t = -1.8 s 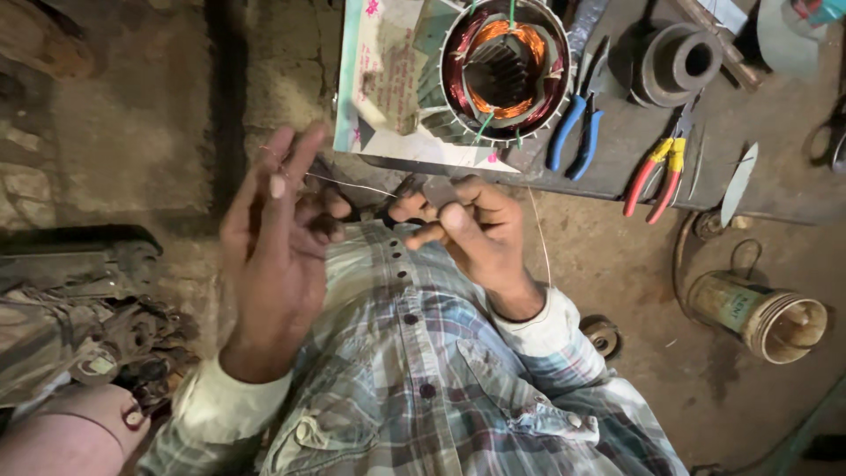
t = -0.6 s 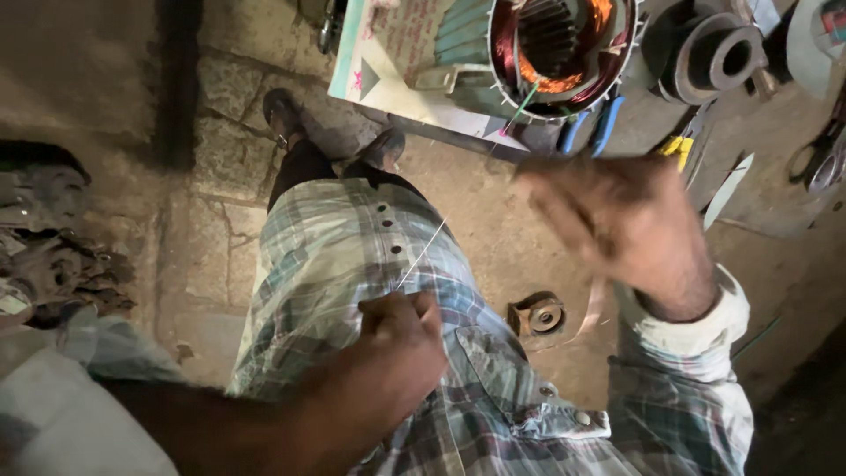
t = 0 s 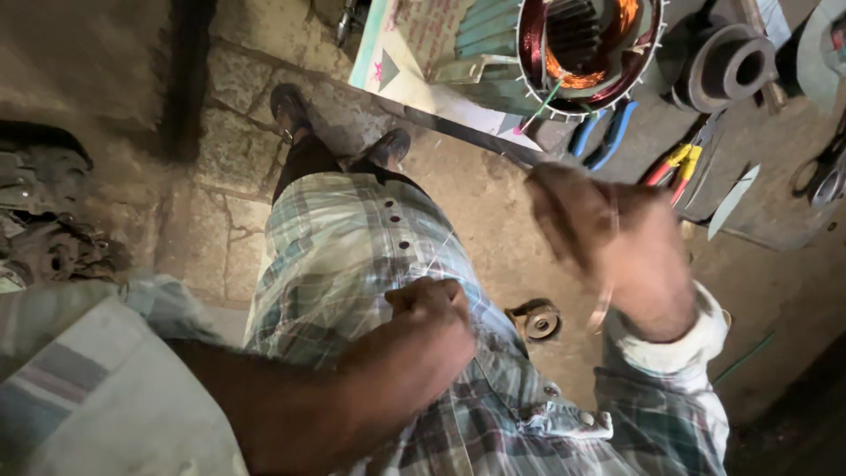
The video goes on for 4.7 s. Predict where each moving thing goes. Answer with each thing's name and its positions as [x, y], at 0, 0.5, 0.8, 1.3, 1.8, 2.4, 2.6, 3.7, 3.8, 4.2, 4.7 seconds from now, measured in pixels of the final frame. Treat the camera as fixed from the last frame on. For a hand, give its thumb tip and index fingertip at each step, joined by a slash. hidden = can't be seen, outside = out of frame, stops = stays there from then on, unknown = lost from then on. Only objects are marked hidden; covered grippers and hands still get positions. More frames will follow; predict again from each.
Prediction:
flat metal scraper blade: [526, 161] [496, 165] [476, 167] [546, 208] [617, 198] [605, 188] [638, 153] [373, 135] [368, 121] [463, 204] hidden
motor stator with copper windings: [579, 37] [579, 37] [579, 37] [579, 37] [579, 37] [579, 37] [579, 37] [493, 29] [494, 18] [487, 24] outside
thin copper lead wire: [439, 251] [445, 231] [440, 204] [535, 157] [570, 164] [503, 134] stops
left hand: [414, 340]/[406, 311] [392, 342]/[384, 318] [362, 311]/[365, 287] [418, 187]/[429, 132] [548, 304]/[550, 269] [294, 182]/[266, 86] [123, 101]/outside outside outside outside outside
right hand: [530, 215]/[526, 196] [500, 207]/[494, 202] [484, 199]/[472, 196] [542, 212]/[516, 229] [591, 223]/[566, 235] [609, 209]/[593, 214] [647, 160]/[626, 165] [374, 167]/[378, 166] [345, 165]/[355, 154] [442, 219]/[435, 209] [467, 106]/[482, 113]

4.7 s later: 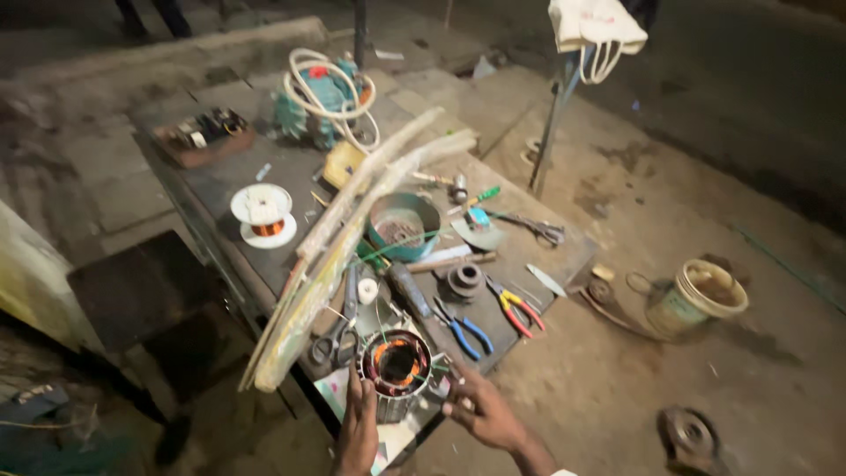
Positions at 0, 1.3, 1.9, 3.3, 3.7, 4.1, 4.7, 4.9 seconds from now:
flat metal scraper blade: hidden hidden [408, 395] [399, 437] [411, 403] outside outside outside
thin copper lead wire: hidden hidden hidden [394, 447] outside [395, 462] [390, 474] [396, 443]
left hand: [368, 366]/[353, 339] [371, 473]/[383, 467] outside outside outside outside outside outside
right hand: [440, 407]/[448, 400] [488, 447]/[484, 448] [434, 415]/[416, 385] [442, 443]/[409, 419] [435, 469]/[404, 435] outside/[401, 471] outside outside/[393, 474]

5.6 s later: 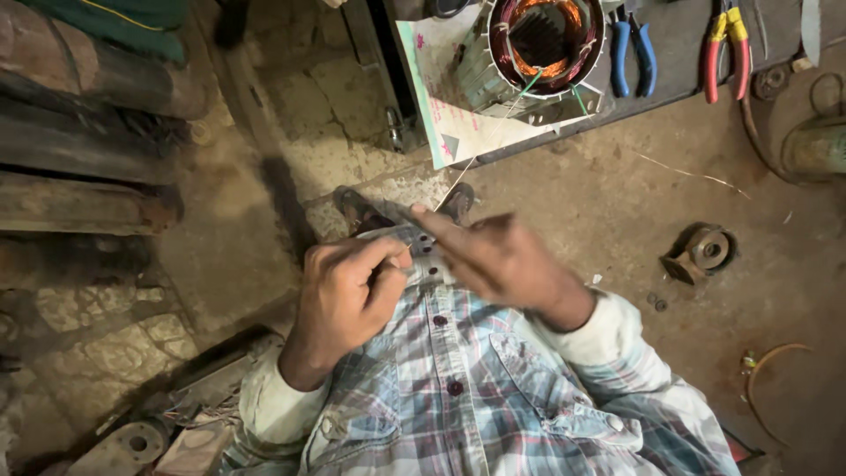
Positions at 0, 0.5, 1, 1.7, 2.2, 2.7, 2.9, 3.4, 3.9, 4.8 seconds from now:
flat metal scraper blade: [403, 214] hidden hidden [450, 142] [477, 100] [507, 55] [506, 59] [504, 69] [527, 78] hidden
thin copper lead wire: [460, 177] [444, 199] [417, 203] [423, 194] [425, 183] [431, 203] [425, 206] [431, 190] [454, 206] hidden
left hand: [395, 260]/[399, 256] [388, 270]/[386, 282] [372, 264]/[367, 283] [368, 264]/[361, 277] [367, 254]/[360, 278] [386, 281]/[387, 295] [386, 275]/[387, 291] [383, 262]/[383, 274] [399, 285]/[394, 256] [404, 274]/[400, 247]
right hand: [460, 236]/[437, 193] [474, 202]/[468, 161] [455, 217]/[449, 168] [456, 211]/[450, 159] [434, 251]/[419, 198] [494, 158]/[497, 102] [499, 146]/[502, 83] [519, 133]/[508, 71] [553, 106]/[545, 79] [503, 197]/[501, 181]

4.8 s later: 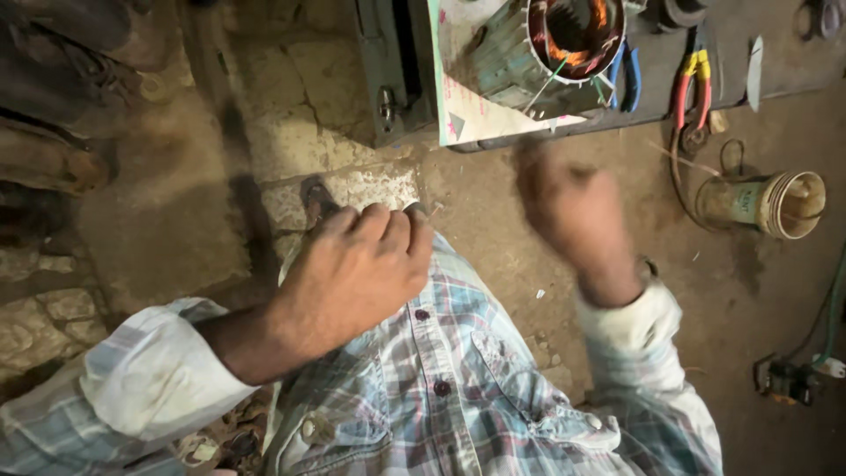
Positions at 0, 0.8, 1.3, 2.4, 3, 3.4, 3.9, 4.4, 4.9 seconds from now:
flat metal scraper blade: hidden [509, 124] [413, 213] [480, 134] [513, 110] [472, 161] [492, 140] hidden hidden
thin copper lead wire: hidden [457, 174] [457, 163] [448, 167] [449, 173] [415, 199] [421, 190] [426, 193] [430, 195]
left hand: [403, 250]/[402, 220] [399, 253]/[401, 219] [385, 237]/[383, 223] [384, 236]/[382, 247] [371, 243]/[370, 260] [368, 249]/[369, 264] [366, 254]/[393, 259] [381, 191]/[384, 185] [400, 232]/[418, 234]
right hand: [505, 186]/[505, 170] [495, 180]/[496, 165] [453, 221]/[451, 188] [450, 187]/[455, 183] [479, 169]/[486, 160] [493, 153]/[501, 143] [483, 170]/[492, 150] [507, 174]/[507, 156] [441, 186]/[445, 165]

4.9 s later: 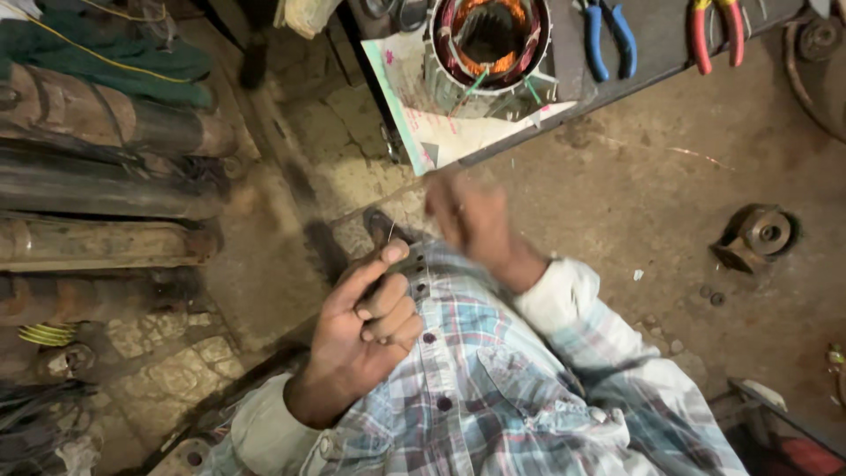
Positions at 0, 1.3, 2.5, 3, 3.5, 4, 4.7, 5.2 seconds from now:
flat metal scraper blade: hidden [481, 104] hidden [406, 220] [466, 166] [445, 132] [397, 249] [404, 252]
thin copper lead wire: [394, 222] [415, 183] [421, 184] [430, 172] [396, 191] [419, 181] [422, 189] [432, 177]
left hand: [375, 261]/[387, 261] [372, 245]/[388, 252] [381, 251]/[391, 229] [380, 254]/[390, 228] [346, 251]/[361, 226] [356, 280]/[374, 291] [364, 278]/[379, 290] [379, 277]/[380, 290]
right hand: [424, 205]/[421, 185] [478, 162]/[473, 150] [451, 208]/[441, 194] [436, 216]/[434, 204] [473, 189]/[468, 191] [432, 182]/[429, 171] [426, 245]/[420, 238] [435, 247]/[429, 235]

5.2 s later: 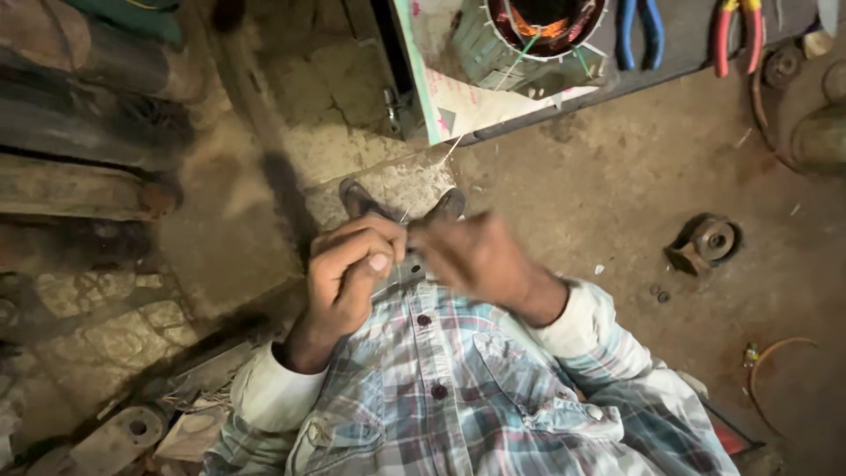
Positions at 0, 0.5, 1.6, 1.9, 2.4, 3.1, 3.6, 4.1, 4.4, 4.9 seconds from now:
flat metal scraper blade: [403, 227] [516, 87] hidden hidden [547, 66] [494, 89] [460, 104] [460, 97] [455, 112] hidden
thin copper lead wire: [452, 149] [443, 168] [404, 150] [417, 149] [461, 155] [456, 163] [433, 173] [412, 162] [380, 154] [427, 152]
left hand: [382, 251]/[379, 265] [388, 251]/[386, 265] [326, 224]/[341, 219] [324, 222]/[343, 226] [420, 275]/[410, 262] [419, 287]/[409, 268] [400, 234]/[397, 231] [402, 184]/[385, 172] [313, 150]/[315, 125] [398, 259]/[386, 259]
right hand: [436, 226]/[432, 213] [494, 122]/[501, 119] [416, 184]/[412, 163] [444, 166]/[442, 163] [553, 86]/[563, 78] [501, 167]/[497, 148] [471, 127]/[448, 132] [471, 120]/[446, 123] [466, 132]/[446, 137] [455, 210]/[453, 190]

